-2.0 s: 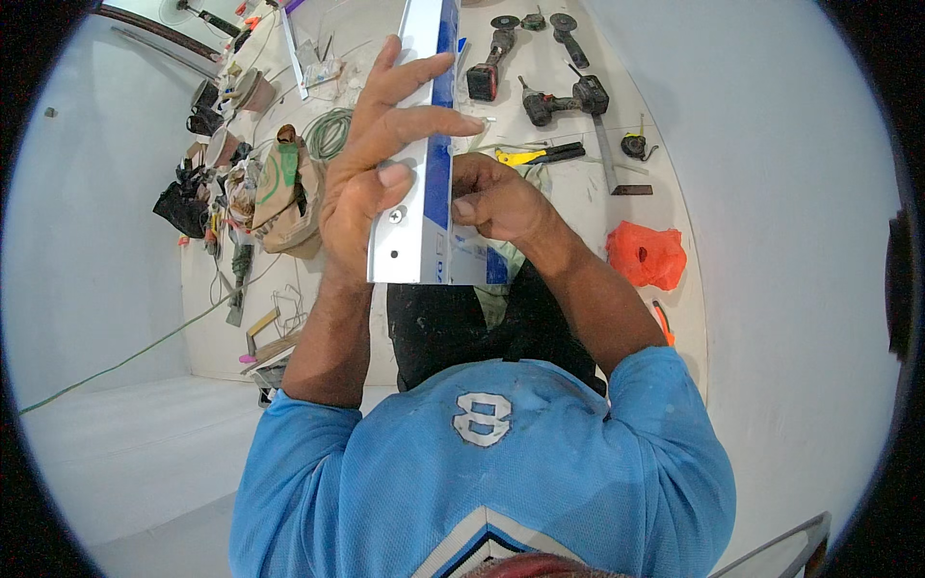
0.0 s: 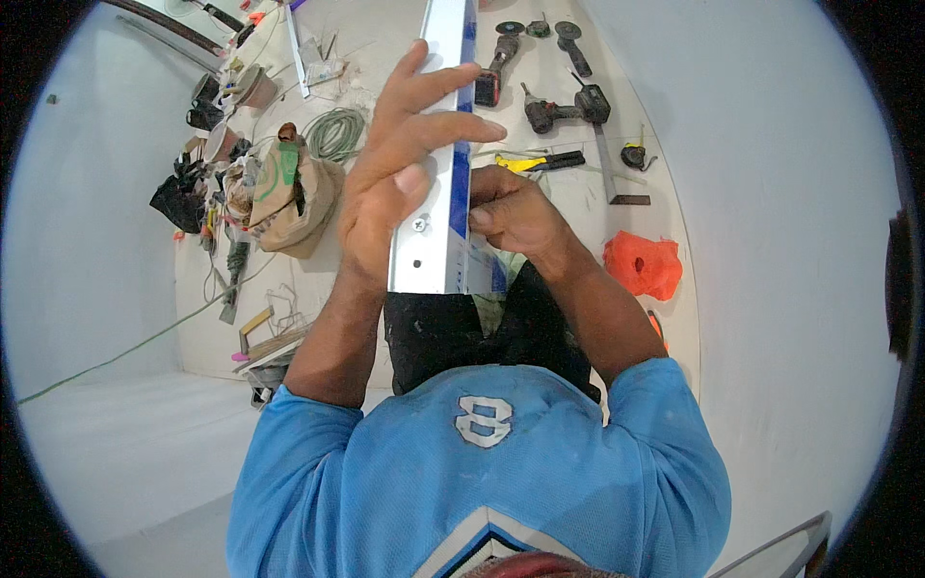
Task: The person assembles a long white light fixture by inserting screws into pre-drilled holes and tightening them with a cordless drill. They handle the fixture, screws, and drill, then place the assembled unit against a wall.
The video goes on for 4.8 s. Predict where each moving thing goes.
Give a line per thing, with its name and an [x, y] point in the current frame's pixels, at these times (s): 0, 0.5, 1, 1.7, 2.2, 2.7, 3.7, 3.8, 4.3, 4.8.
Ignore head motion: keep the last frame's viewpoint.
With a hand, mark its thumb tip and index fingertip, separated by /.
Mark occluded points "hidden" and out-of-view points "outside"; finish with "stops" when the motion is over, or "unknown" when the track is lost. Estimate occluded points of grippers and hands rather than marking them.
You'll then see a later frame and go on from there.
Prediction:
white aluminium fixture frame with blue film: [439, 188] [441, 176] [473, 169] [497, 163] [476, 166] [454, 171] [451, 179] [449, 178] [454, 181] [481, 179]
left hand: [416, 185]/[485, 132] [403, 159]/[483, 113] [535, 71]/[471, 90] [540, 66]/[495, 107] [497, 72]/[481, 108] [482, 74]/[479, 112] [471, 68]/[487, 106] [470, 69]/[486, 107] [485, 72]/[491, 109] [498, 72]/[480, 108]
right hand: [477, 218]/[431, 198] [479, 213]/[437, 189] [507, 198]/[453, 200] [525, 163]/[470, 209] [507, 210]/[454, 202] [496, 208]/[444, 191] [477, 279]/[408, 209] [481, 279]/[409, 212] [479, 278]/[407, 205] [478, 307]/[488, 198]

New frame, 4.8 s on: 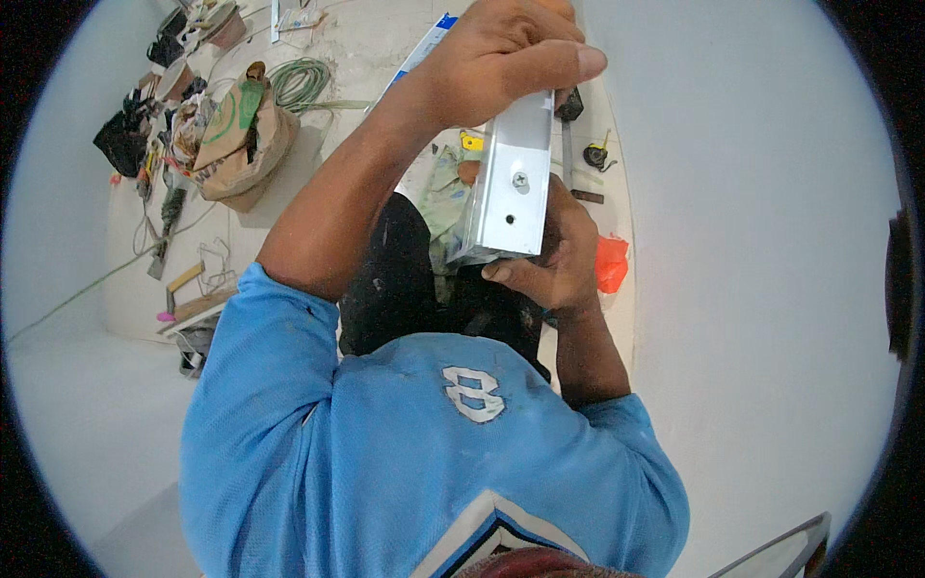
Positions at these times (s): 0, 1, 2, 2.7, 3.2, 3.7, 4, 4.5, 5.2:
white aluminium fixture frame with blue film: [516, 152] [496, 144] [502, 157] [536, 154] [499, 156] [502, 152] [502, 154] [484, 153] [472, 151]
left hand: [582, 60]/[537, 84] [597, 58]/[553, 92] [570, 49]/[527, 94] [562, 55]/[521, 92] [564, 53]/[519, 90] [561, 51]/[517, 89] [564, 50]/[530, 100] [563, 79]/[515, 100] [484, 72]/[470, 68]
right hand: [481, 279]/[497, 172] [474, 269]/[502, 181] [456, 290]/[491, 174] unknown

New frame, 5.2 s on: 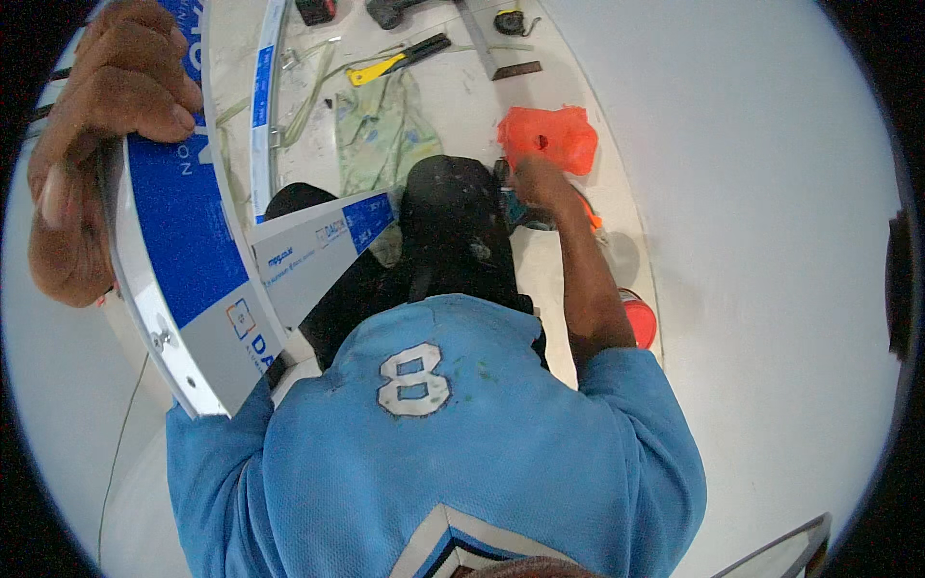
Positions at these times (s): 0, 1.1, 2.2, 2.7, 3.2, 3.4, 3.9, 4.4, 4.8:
white aluminium fixture frame with blue film: [188, 238] [256, 192] [284, 166] [295, 162] [304, 166] [305, 176] [284, 233] [254, 250] [243, 259]
teal cordless drill: [520, 211] [741, 190] hidden hidden hidden hidden hidden hidden hidden
long silver screw: [208, 311] [208, 311] [208, 311] [208, 311] [222, 300] [236, 296] [333, 282] [308, 294] [304, 298]
left hand: [88, 215]/[144, 132] [186, 59]/[230, 80] [218, 42]/[240, 53] [230, 31]/[250, 39] [241, 35]/[268, 35] [245, 33]/[265, 47] [210, 54]/[246, 79] [162, 51]/[220, 110] [138, 80]/[211, 121]
right hand: [503, 179]/[511, 170] [713, 280]/[751, 222] unknown

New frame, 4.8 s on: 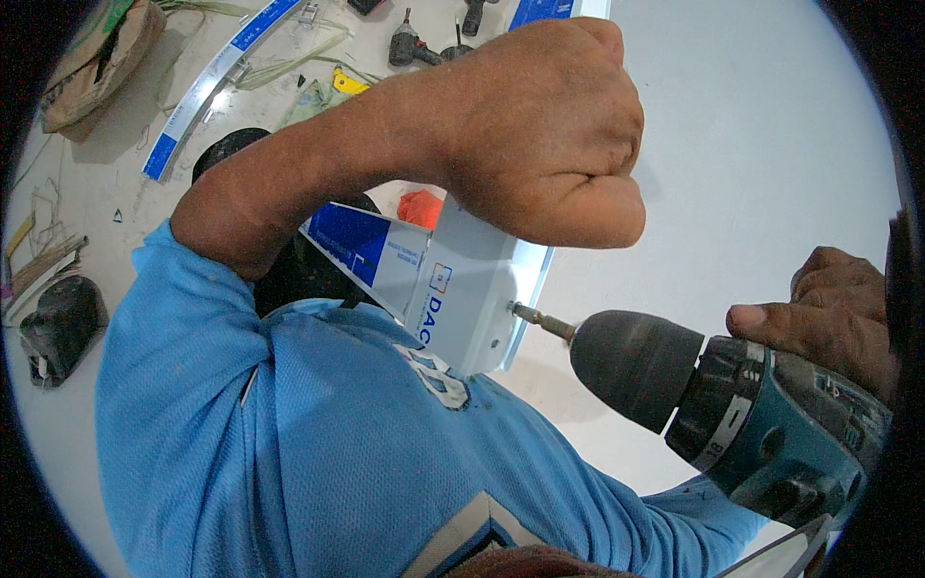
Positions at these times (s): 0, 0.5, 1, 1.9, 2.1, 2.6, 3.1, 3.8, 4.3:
white aluminium fixture frame with blue film: [477, 263] [479, 263] [478, 266] [491, 263] [495, 263] [491, 234] [493, 232] [534, 258] [506, 216]
teal cordless drill: [759, 422] [759, 428] [764, 431] [764, 418] [771, 395] [737, 437] [775, 420] [394, 306] [397, 310]
long silver screw: [515, 308] [517, 311] [518, 312] [525, 309] [525, 304] [512, 281] stops
left hand: [615, 202]/[536, 186] [620, 202]/[537, 186] [631, 199]/[542, 185] [622, 199]/[549, 188] [587, 207]/[544, 173] [582, 189]/[541, 162] [592, 189]/[542, 163] [638, 259]/[568, 180] [586, 187]/[547, 145]
right hand: [780, 320]/[818, 236] [798, 305]/[830, 228] [809, 312]/[839, 234] [815, 334]/[840, 239] [782, 353]/[812, 242] [694, 475]/[753, 319] [712, 485]/[798, 293] [395, 316]/[411, 296] [403, 299]/[413, 284]

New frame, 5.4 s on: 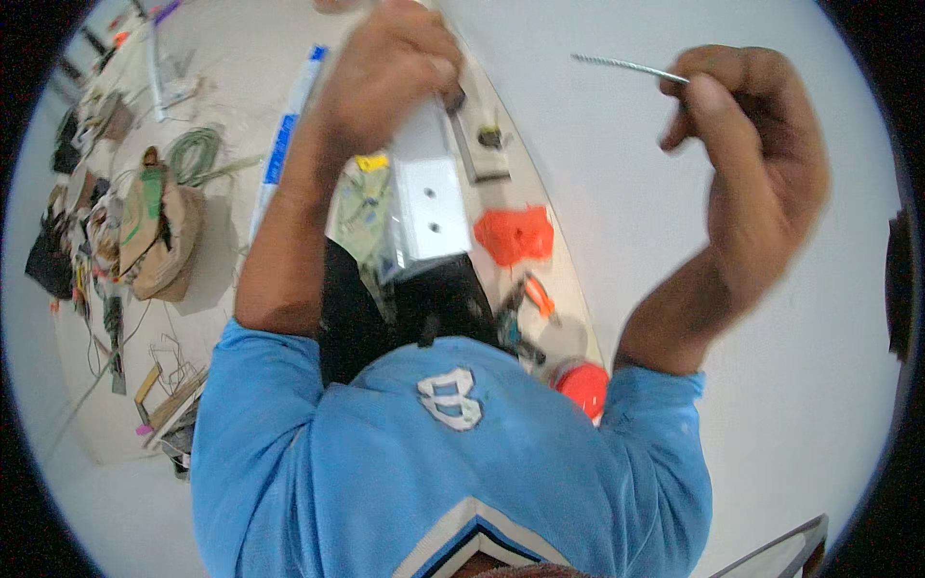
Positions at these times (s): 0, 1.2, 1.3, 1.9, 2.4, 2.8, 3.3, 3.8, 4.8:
white aluminium fixture frame with blue film: [422, 166] [388, 159] [385, 161] [395, 156] [416, 145] [401, 172] [418, 159] stops
long bluish screw: hidden hidden hidden hidden hidden [595, 175] [434, 161] [421, 178] [417, 188]
left hand: [442, 81]/[431, 89] [386, 113]/[350, 114] [381, 113]/[346, 114] [393, 121]/[358, 105] [432, 108]/[377, 106] [428, 88]/[395, 100] [439, 77]/[431, 98] [440, 83]/[430, 90] [439, 91]/[427, 89]
right hand: [652, 94]/[650, 87] [531, 219]/[529, 215] [529, 233]/[529, 230] [487, 240]/[488, 237] [535, 230]/[536, 229] [619, 160]/[627, 136] [468, 135]/[460, 93] [452, 160]/[431, 129] [450, 185]/[430, 166]

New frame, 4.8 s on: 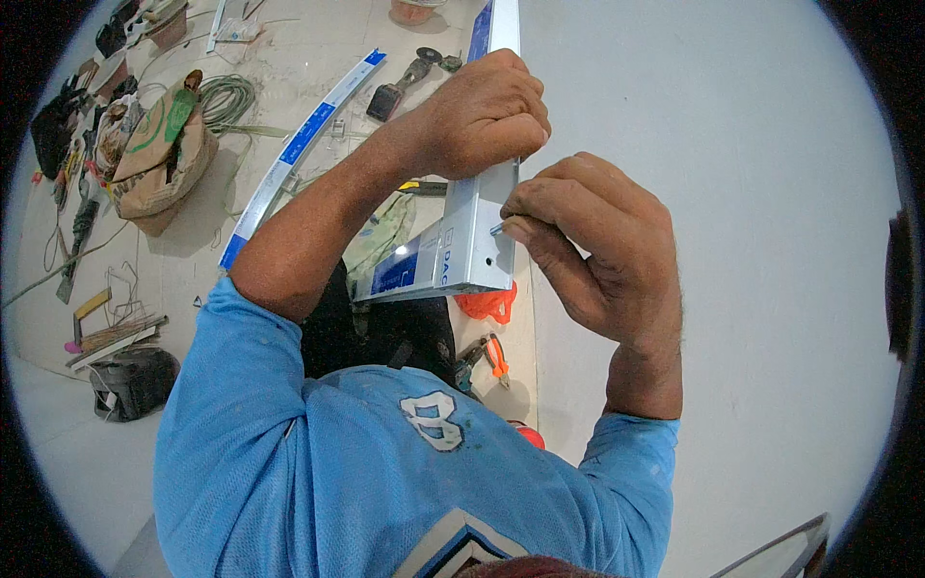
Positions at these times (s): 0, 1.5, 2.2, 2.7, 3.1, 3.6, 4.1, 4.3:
white aluminium fixture frame with blue film: [477, 202] [446, 204] [428, 147] [430, 155] [418, 141] [417, 146] [434, 197] [434, 198]
long bluish screw: [497, 228] [478, 212] [464, 184] [459, 182] [460, 192] [456, 186] hidden hidden
left hand: [522, 153]/[506, 144] [502, 128]/[504, 114] [472, 103]/[495, 83] [469, 111]/[498, 88] [442, 93]/[474, 57] [446, 90]/[472, 60] [493, 113]/[484, 103] [494, 101]/[484, 105]
right hand: [522, 236]/[520, 216] [491, 195]/[496, 185] [471, 169]/[465, 141] [461, 165]/[456, 135] [466, 177]/[462, 150] [468, 196]/[462, 168] [449, 184]/[466, 188] [446, 183]/[471, 188]

